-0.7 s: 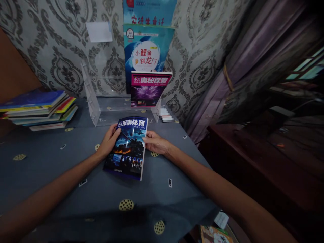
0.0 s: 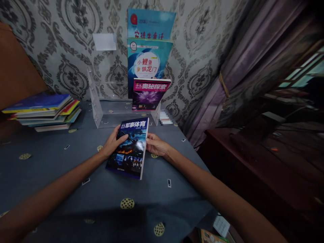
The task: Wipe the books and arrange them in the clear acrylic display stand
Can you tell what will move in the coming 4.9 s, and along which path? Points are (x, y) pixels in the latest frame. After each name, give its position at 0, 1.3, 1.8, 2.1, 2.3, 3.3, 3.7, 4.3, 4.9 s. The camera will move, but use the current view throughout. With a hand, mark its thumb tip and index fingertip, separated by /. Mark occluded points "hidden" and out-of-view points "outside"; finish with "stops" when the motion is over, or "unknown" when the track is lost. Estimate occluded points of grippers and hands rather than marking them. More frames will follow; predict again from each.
dark blue military book with tank cover: (130, 146) (126, 151) (126, 151) (127, 145) (131, 145) (130, 150) (130, 149) (133, 152) (135, 135)
left hand: (128, 134)/(125, 124) (118, 128)/(122, 131) (117, 128)/(123, 132) (115, 125)/(121, 130) (117, 124)/(121, 130) (140, 150)/(133, 133) (136, 144)/(132, 130) (136, 149)/(131, 134) (122, 125)/(125, 123)
right hand: (145, 140)/(138, 137) (141, 146)/(139, 145) (140, 143)/(138, 145) (141, 135)/(137, 136) (144, 132)/(141, 135) (137, 145)/(129, 138) (140, 145)/(129, 141) (139, 146)/(131, 142) (145, 130)/(140, 128)

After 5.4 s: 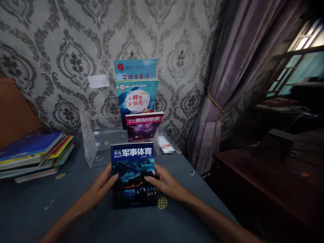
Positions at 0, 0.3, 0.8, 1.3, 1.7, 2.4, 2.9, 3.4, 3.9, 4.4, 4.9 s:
dark blue military book with tank cover: (134, 175) (138, 163) (141, 128) (139, 111) (140, 121) (140, 123) stops
left hand: (119, 173)/(124, 160) (128, 158)/(131, 155) (132, 127)/(129, 128) (125, 112)/(125, 112) (128, 123)/(128, 124) (128, 128)/(125, 126) stops
right hand: (144, 177)/(139, 167) (148, 164)/(146, 152) (151, 128)/(150, 122) (148, 114)/(150, 110) (152, 121)/(154, 121) (156, 124)/(152, 120) (157, 124)/(152, 120) stops

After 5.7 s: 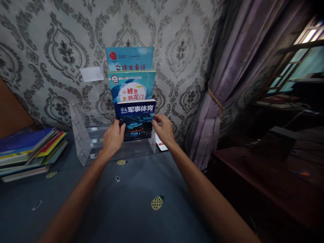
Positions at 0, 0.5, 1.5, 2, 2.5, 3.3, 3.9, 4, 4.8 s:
thin royal blue notice booklet: (23, 140) (23, 140) (23, 140) (23, 140) (23, 140) (18, 143) (22, 148) (21, 155) (79, 212)
left hand: (123, 125)/(121, 125) (123, 125)/(122, 126) (115, 125)/(116, 124) unknown
right hand: (153, 120)/(150, 116) (153, 121)/(150, 116) (158, 116)/(156, 111) (137, 124)/(136, 128) (102, 192)/(104, 196) (102, 192)/(106, 198) (102, 193)/(106, 198) (102, 193)/(105, 198) (97, 206)/(93, 206)

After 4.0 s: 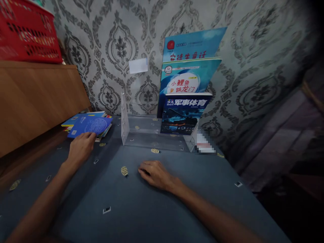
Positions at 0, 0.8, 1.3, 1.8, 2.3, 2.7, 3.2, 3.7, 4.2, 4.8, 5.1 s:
thin royal blue notice booklet: (90, 127) (124, 177) (125, 179) (127, 177) (125, 178) (125, 178) (135, 164) (153, 177) (150, 178) (150, 179) (151, 185)
left hand: (95, 138)/(95, 139) (146, 213)/(151, 211) (114, 165)/(115, 163) (114, 166)/(116, 161) (118, 167)/(120, 158) (121, 170)/(119, 159) (124, 150)/(118, 150) (139, 205)/(140, 198) (137, 180)/(141, 166) (146, 170)/(141, 161) (146, 171)/(137, 164)
right hand: (140, 170)/(142, 175) (138, 179)/(134, 177) (140, 181)/(138, 168) (124, 224)/(119, 200) (147, 182)/(143, 168) (148, 185)/(145, 168) (167, 155)/(163, 151) (175, 154)/(168, 152) (161, 176)/(162, 161) (154, 222)/(149, 202) (164, 207)/(157, 195)

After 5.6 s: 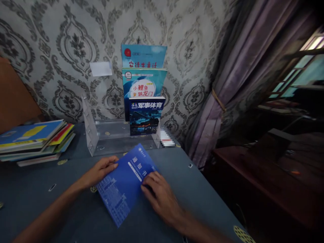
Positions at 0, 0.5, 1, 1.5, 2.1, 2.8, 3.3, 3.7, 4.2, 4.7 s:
thin royal blue notice booklet: (127, 182) (136, 156) (137, 144) (145, 104) (146, 113) (146, 117) stops
left hand: (121, 164)/(118, 169) (123, 151)/(122, 158) (124, 148)/(127, 148) (128, 114)/(132, 112) (131, 117)/(132, 121) (129, 119)/(129, 121) (129, 117)/(130, 118) (131, 118)/(130, 119) stops
right hand: (142, 187)/(140, 189) (149, 155)/(153, 156) (152, 150)/(151, 147) (162, 113)/(161, 112) (160, 116)/(158, 115) (160, 121)/(157, 119) (159, 122)/(156, 122) (159, 123)/(155, 123) (157, 124)/(154, 124) (157, 124)/(158, 118)

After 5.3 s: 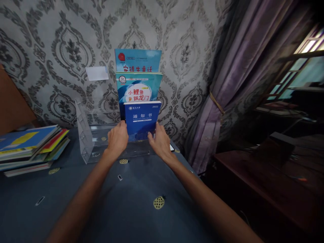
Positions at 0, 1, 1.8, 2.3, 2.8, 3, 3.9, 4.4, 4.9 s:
light blue book with yellow patch: (24, 138) (24, 138) (24, 138) (24, 138) (14, 140) (15, 141) (25, 163) (30, 194) (57, 208)
left hand: (123, 126)/(125, 126) (126, 125)/(125, 126) (124, 130)/(127, 126) (123, 133)/(128, 126) (50, 143)/(36, 132) (39, 147)/(34, 143) (15, 187)/(30, 163) (8, 221)/(33, 195) (41, 237)/(62, 209)
right hand: (149, 132)/(153, 121) (151, 127)/(156, 113) (152, 127)/(154, 114) (151, 128)/(152, 115) (159, 133)/(164, 120) (152, 148)/(153, 134) (142, 171)/(134, 165) (141, 173)/(135, 172) (141, 174)/(134, 173)

